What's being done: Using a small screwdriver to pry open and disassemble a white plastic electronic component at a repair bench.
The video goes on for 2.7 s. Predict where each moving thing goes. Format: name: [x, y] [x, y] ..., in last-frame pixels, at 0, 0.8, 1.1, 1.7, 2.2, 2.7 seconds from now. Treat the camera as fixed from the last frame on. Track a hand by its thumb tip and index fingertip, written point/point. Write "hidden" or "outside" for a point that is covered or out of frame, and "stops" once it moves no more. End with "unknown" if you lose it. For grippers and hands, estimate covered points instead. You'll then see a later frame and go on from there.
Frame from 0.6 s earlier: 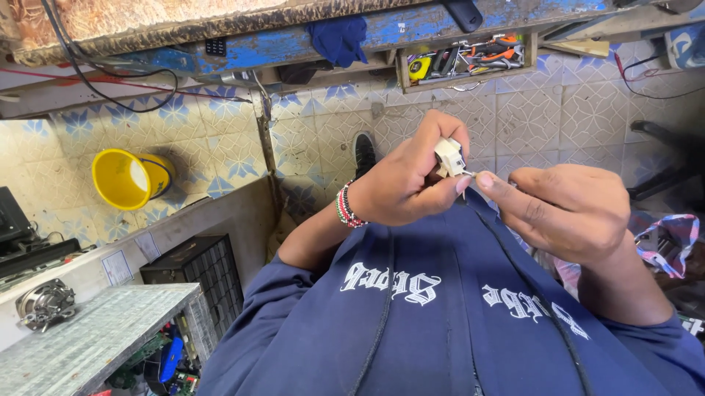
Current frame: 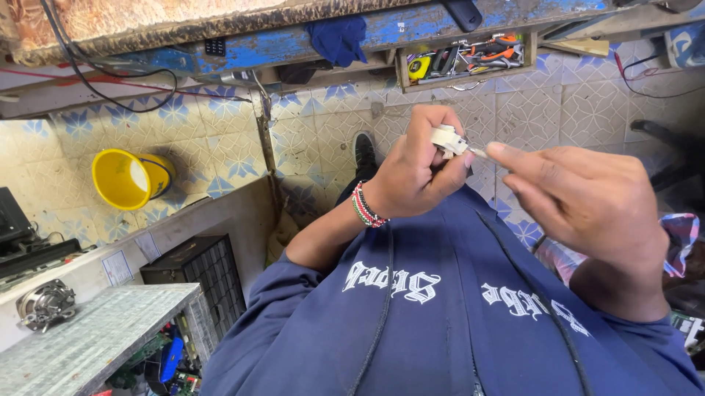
white plastic component with black strap: [448, 142] [438, 135] [440, 141] [440, 151] [449, 156] [455, 158]
left hand: [468, 158]/[456, 135] [451, 157]/[454, 142] [444, 164]/[458, 150] [431, 171]/[448, 166] [443, 177]/[459, 172] [456, 181]/[470, 174]
right hand: [512, 174]/[495, 151] [498, 168]/[483, 137] [498, 175]/[477, 146] [496, 181]/[478, 157] [525, 160]/[487, 156] [529, 163]/[494, 158]

